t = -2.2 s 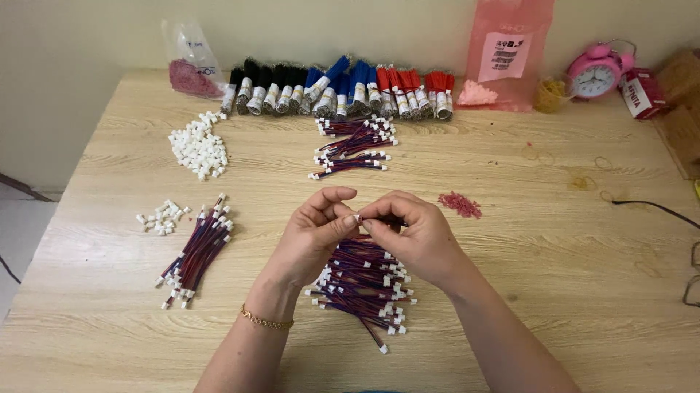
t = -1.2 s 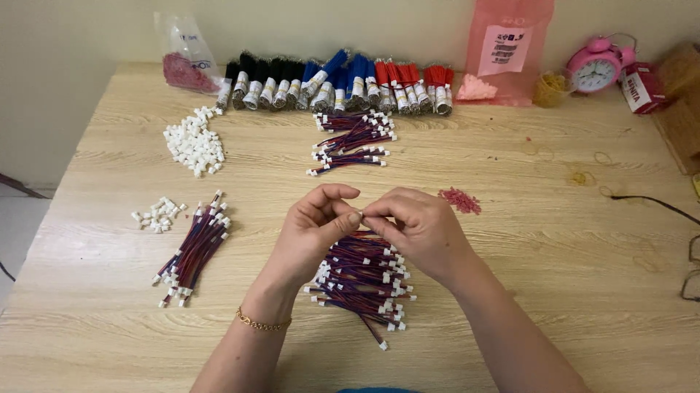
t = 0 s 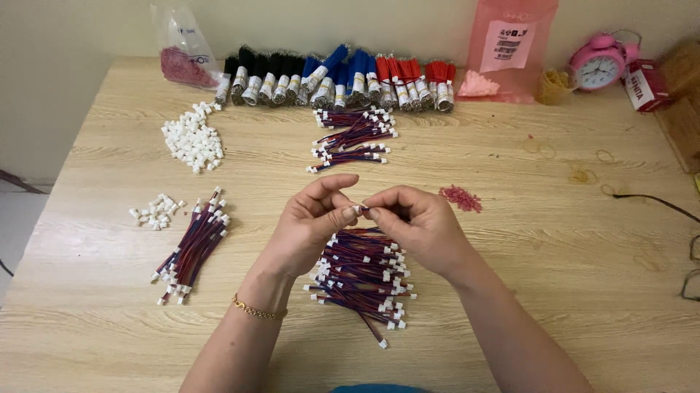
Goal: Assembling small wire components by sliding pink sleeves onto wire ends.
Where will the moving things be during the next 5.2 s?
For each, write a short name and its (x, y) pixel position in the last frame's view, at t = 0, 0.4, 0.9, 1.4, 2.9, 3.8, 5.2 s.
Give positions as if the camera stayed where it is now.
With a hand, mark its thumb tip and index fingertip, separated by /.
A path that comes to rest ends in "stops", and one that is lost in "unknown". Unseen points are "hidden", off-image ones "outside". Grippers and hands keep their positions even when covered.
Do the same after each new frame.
short red and blue wire with white connectors: (383, 211) (380, 212) (380, 215) (380, 216) (370, 216) (366, 226) hidden
short red and blue wire with white connectors: hidden hidden hidden hidden hidden (349, 138) (333, 199)
left hand: (355, 211)/(353, 180) (352, 209)/(351, 180) (350, 210)/(352, 184) (356, 215)/(355, 191) (333, 212)/(338, 188) (330, 146)/(331, 139) (301, 211)/(300, 203)
right hand: (373, 215)/(367, 206) (365, 215)/(359, 201) (366, 214)/(355, 204) (367, 214)/(357, 206) (355, 213)/(349, 209) (424, 207)/(428, 204) (356, 315)/(354, 239)

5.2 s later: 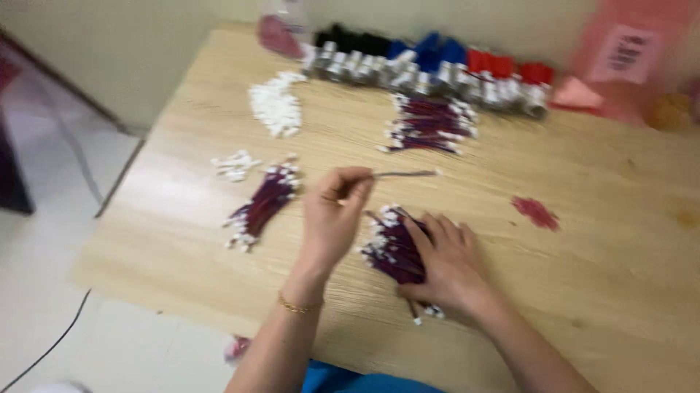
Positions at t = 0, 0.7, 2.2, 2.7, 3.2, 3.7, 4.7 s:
short red and blue wire with white connectors: (402, 174) (410, 247) (405, 218) (425, 220) (431, 212) (445, 194) (444, 191)
large bunch of red and blue wires with white connectors: (405, 254) (353, 216) (253, 238) (253, 238) (253, 238) (252, 230) (320, 211)
left hand: (368, 180)/(369, 171) (388, 253)/(390, 244) (385, 224)/(389, 220) (393, 217)/(397, 212) (398, 216)/(400, 211) (272, 227)/(249, 198) (308, 273)/(308, 252)
right hand: (396, 295)/(406, 221) (343, 242)/(346, 213) (420, 229)/(402, 205) (501, 223)/(506, 212) (469, 229)/(472, 216) (434, 198)/(450, 204) (313, 238)/(336, 189)

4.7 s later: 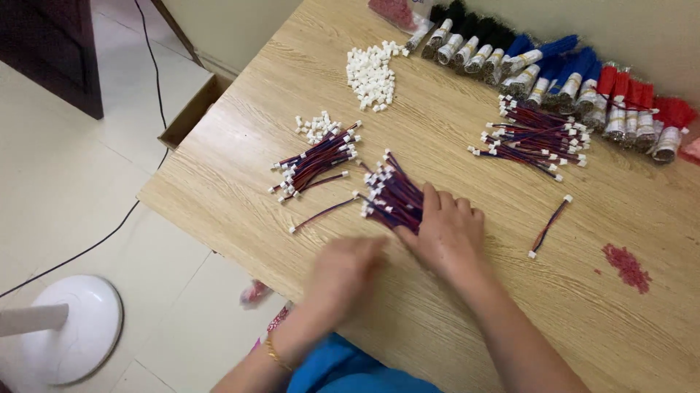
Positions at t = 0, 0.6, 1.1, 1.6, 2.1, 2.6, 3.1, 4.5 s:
large bunch of red and blue wires with white connectors: (402, 203) (417, 198) (359, 270) (353, 251) (343, 205) (343, 205) (348, 205) (350, 210)
short red and blue wire with white connectors: (325, 213) (326, 188) (320, 177) (326, 183) (344, 165) (367, 189) hidden hidden
left hand: (379, 262)/(384, 242) (307, 196)/(301, 196) (307, 193)/(291, 162) (304, 193)/(299, 191) (323, 193)/(327, 192) (268, 167)/(256, 152) (310, 184)/(308, 168) (305, 172)/(306, 170)
right hand: (395, 230)/(430, 187) (420, 219)/(426, 190) (380, 279)/(366, 257) (372, 257)/(355, 241) (346, 191)/(342, 165) (353, 187)/(348, 187) (340, 218)/(336, 206) (371, 210)/(363, 204)

